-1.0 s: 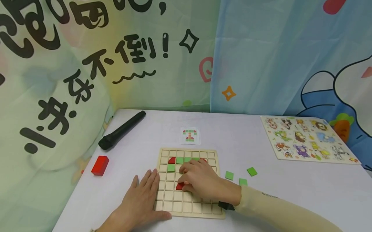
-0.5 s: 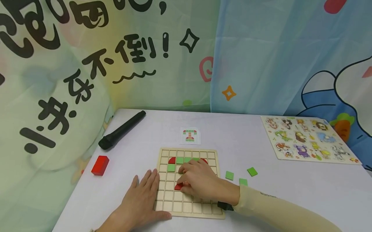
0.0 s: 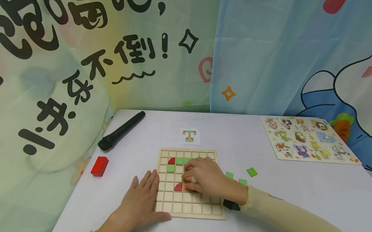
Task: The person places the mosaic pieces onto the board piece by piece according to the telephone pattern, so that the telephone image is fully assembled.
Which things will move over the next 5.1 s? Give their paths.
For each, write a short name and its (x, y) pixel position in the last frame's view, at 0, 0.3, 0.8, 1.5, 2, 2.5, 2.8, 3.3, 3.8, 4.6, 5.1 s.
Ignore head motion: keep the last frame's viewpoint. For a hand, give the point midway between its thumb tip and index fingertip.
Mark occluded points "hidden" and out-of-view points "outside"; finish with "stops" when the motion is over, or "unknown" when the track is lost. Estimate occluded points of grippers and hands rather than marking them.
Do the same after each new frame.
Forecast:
light green square tile: (230, 175) (230, 175) (230, 175) (229, 175) (223, 170) (190, 186) (180, 193) (179, 197) stops
right hand: (188, 181) (201, 172) (230, 167) (234, 176) (227, 170) (196, 185) (186, 191) (184, 196) (183, 196) (200, 184) (232, 176)

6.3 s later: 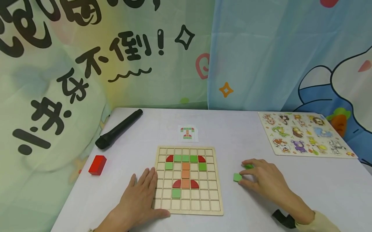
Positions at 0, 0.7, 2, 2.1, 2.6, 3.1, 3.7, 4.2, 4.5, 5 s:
light green square tile: (238, 177) (203, 185) (186, 193) stops
bright green square tile: (249, 167) (249, 167) (249, 167) (249, 167) (249, 167) (249, 167) (249, 167) (245, 168) (240, 169) (239, 169)
right hand: (241, 177) (208, 183) (192, 192) (192, 192) (201, 183) (239, 164) (251, 168) (246, 168) (242, 169) (242, 170)

